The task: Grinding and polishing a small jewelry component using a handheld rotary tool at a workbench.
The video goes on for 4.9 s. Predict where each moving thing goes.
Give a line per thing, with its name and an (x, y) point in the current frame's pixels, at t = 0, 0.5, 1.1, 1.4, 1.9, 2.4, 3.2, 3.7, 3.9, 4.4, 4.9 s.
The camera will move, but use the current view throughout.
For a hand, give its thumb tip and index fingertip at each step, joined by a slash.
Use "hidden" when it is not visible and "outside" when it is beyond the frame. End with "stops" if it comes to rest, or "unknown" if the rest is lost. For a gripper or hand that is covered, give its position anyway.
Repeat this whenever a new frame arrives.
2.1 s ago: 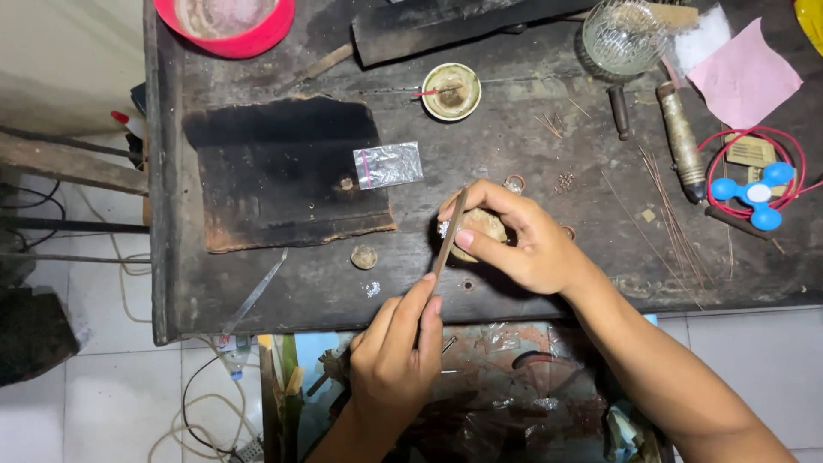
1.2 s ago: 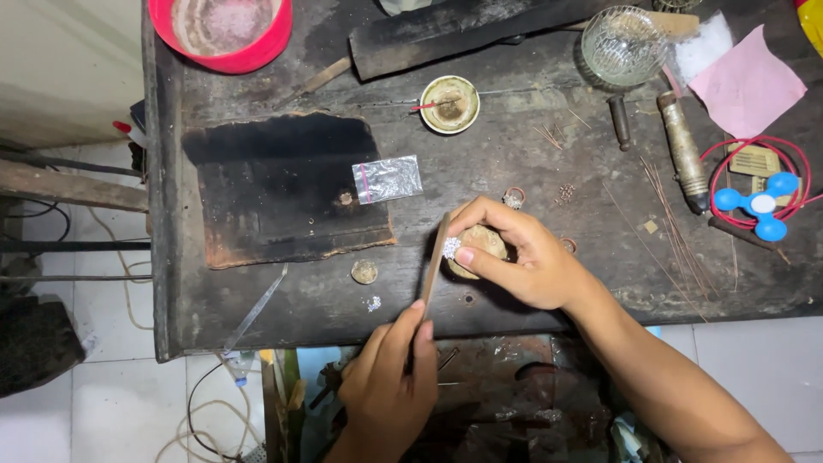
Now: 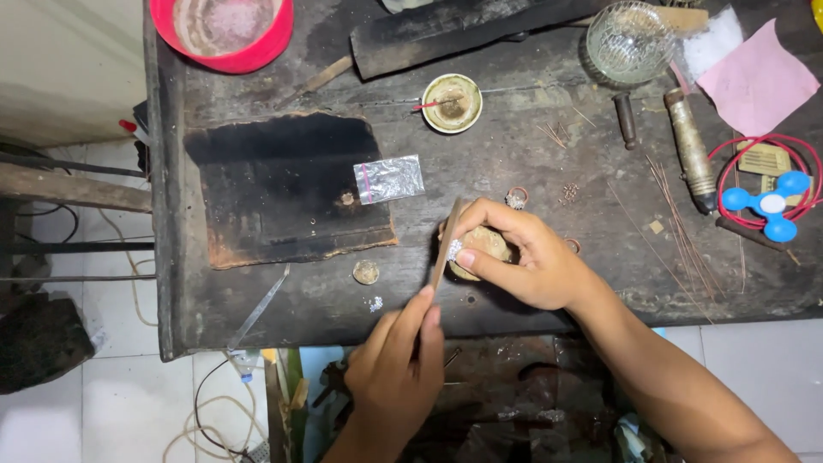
flat metal hand file: (445, 250) (444, 243) (445, 261) (451, 226) (453, 216) (452, 215) (450, 238) (454, 229) (444, 246) (447, 257) (446, 255)
left hand: (432, 310)/(428, 293) (429, 303)/(425, 286) (430, 321)/(431, 301) (436, 280)/(439, 264) (434, 279)/(433, 264) (435, 278)/(434, 263) (437, 292)/(433, 275) (442, 286)/(438, 269) (433, 304)/(426, 288) (436, 314)/(429, 298) (437, 311)/(431, 295)

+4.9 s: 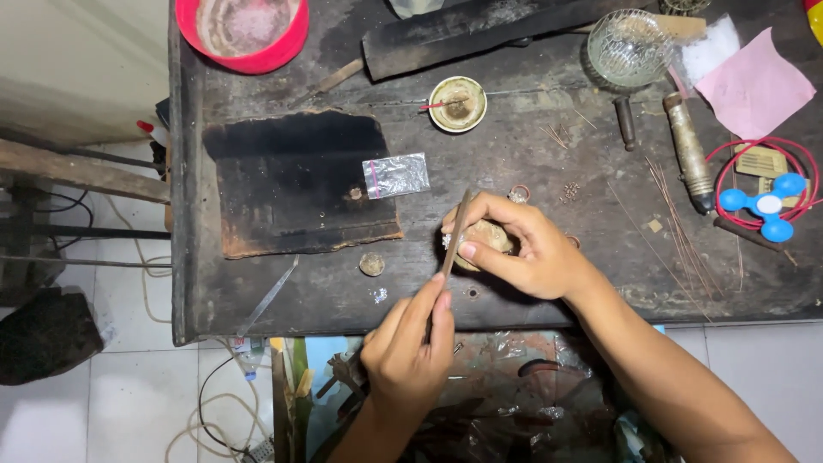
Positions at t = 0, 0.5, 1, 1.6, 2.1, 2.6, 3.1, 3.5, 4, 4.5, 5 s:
flat metal hand file: (454, 240) (457, 208) (509, 250) (509, 243) (440, 256) (440, 257) (450, 213) (445, 238) stops
ring with silver flower cluster: (450, 240) (478, 268) (519, 335) (516, 335) (472, 223) (447, 225) stops
left hand: (444, 295)/(438, 279) (465, 285)/(459, 265) (497, 349)/(496, 321) (488, 342)/(497, 315) (434, 323)/(418, 290) (428, 320)/(429, 292) (438, 271)/(436, 247) (426, 294)/(432, 269) stops
right hand: (460, 246)/(461, 242) (484, 276)/(477, 256) (527, 358)/(527, 316) (529, 363)/(535, 318) (480, 230)/(482, 211) (459, 227)/(453, 214) (459, 233)/(454, 222) stops

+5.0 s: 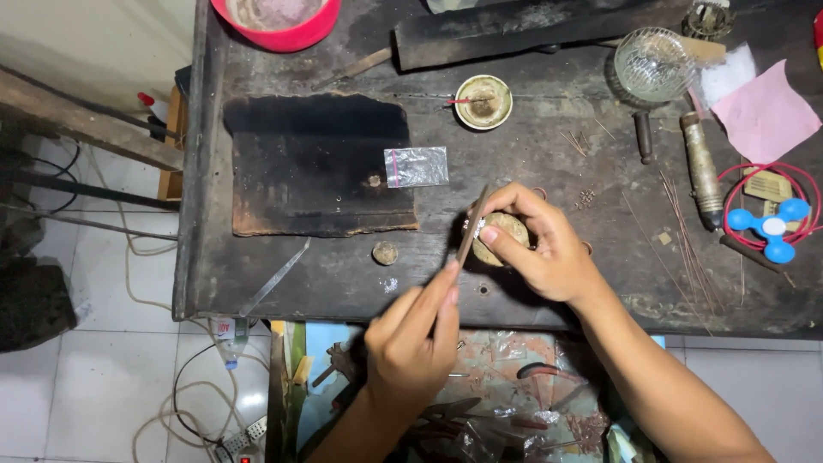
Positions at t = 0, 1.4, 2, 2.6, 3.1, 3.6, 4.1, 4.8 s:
flat metal hand file: (469, 233) (471, 183) (578, 247) (606, 259) (591, 257) (546, 247) (528, 241) (517, 247)
ring with silver flower cluster: (473, 226) (479, 229) (589, 344) (601, 367) (591, 348) (563, 330) (579, 342) (572, 349)
left hand: (448, 290)/(455, 264) (468, 226)/(475, 201) (564, 354)/(570, 326) (577, 372)/(590, 357) (579, 371)/(576, 353) (579, 375)/(546, 358) (568, 364)/(559, 345) (573, 371)/(554, 352)
right hand: (484, 228)/(480, 221) (492, 237)/(489, 218) (589, 366)/(605, 328) (603, 398)/(635, 360) (610, 372)/(601, 330) (587, 325)/(552, 300) (607, 343)/(548, 303) (603, 352)/(562, 312)

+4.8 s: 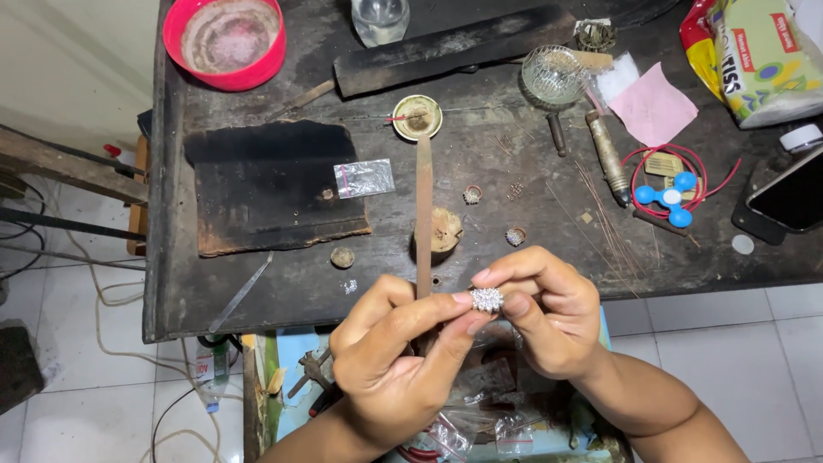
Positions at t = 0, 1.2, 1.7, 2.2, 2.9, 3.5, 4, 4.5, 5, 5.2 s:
flat metal hand file: (424, 216) (430, 223) (405, 218) (385, 224) (365, 280) (407, 283) (409, 279) (388, 305) (474, 377) (473, 382)
ring with silver flower cluster: (486, 300) (486, 297) (478, 291) (443, 291) (482, 244) (500, 270) (497, 276) (612, 187) (533, 196) (531, 208)
left hand: (482, 312)/(461, 296) (488, 322)/(462, 302) (468, 307)/(456, 290) (428, 302)/(422, 285) (391, 332)/(383, 316) (416, 332)/(415, 318) (415, 329)/(413, 313) (409, 338)/(372, 310) (443, 393)/(439, 396) (437, 401)/(437, 399)
right hand: (513, 300)/(486, 278) (504, 305)/(469, 275) (491, 312)/(467, 274) (449, 307)/(442, 277) (483, 259)/(479, 236) (500, 294)/(509, 236) (490, 297)/(523, 243) (598, 206)/(632, 174) (532, 209)/(531, 183) (534, 216)/(524, 196)

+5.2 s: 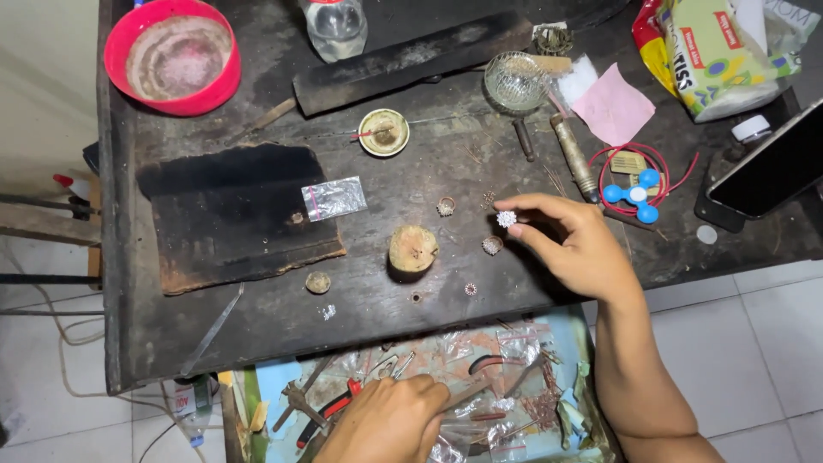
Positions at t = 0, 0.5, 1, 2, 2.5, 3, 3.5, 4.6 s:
flat metal hand file: (464, 395) (453, 400) (453, 402) (454, 398) (451, 402) (430, 392) (411, 381) (411, 381)
ring with silver flower cluster: (507, 219) (502, 231) (500, 235) hidden hidden hidden hidden hidden
ring with silver flower cluster: (445, 206) (445, 206) (445, 206) (444, 223) (457, 296) (469, 236) (467, 213) (461, 222)
left hand: (430, 419)/(429, 416) (418, 426)/(423, 412) (403, 425)/(417, 421) (396, 430)/(416, 424) (395, 433)/(416, 429) (385, 420)/(411, 414) (383, 399)/(385, 409) (297, 310)/(305, 285)
right hand: (510, 227)/(498, 207) (510, 237)/(494, 225) (501, 241)/(491, 231) (441, 233)/(434, 215) (454, 314)/(446, 280) (463, 250)/(467, 219) (458, 221)/(466, 202) (455, 231)/(459, 213)

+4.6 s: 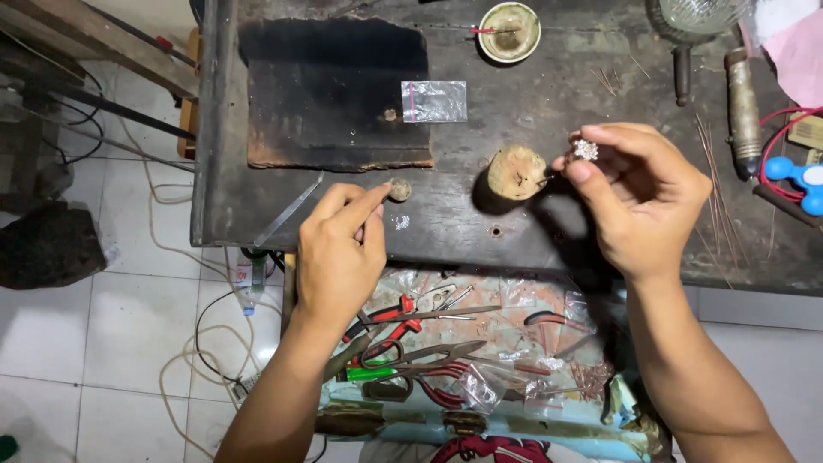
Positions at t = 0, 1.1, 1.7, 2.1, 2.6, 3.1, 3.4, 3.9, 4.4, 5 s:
ring with silver flower cluster: (585, 150) (578, 157) (578, 158) (582, 157) (578, 174) (595, 207) (599, 218) (602, 227) (600, 224) (591, 222)
thin dark pick tool: (361, 229) (369, 257) (369, 254) (369, 253) (372, 240) (563, 222) (574, 230) hidden hidden (527, 252)
left hand: (373, 207)/(387, 184) (380, 239)/(388, 227) (382, 241)/(392, 231) (384, 242)/(392, 230) (389, 235)/(399, 223) (543, 230)/(577, 203) (550, 232)/(591, 212) (561, 233)/(602, 223) (561, 233)/(601, 224) (563, 240)/(586, 231)
right hand: (573, 160)/(587, 138) (567, 167)/(580, 144) (564, 169)/(580, 144) (569, 169)/(583, 145) (570, 181)/(588, 156) (576, 223)/(607, 184) (577, 234)/(612, 206) (584, 238)/(624, 225) (582, 238)/(624, 228) (571, 235)/(611, 222)

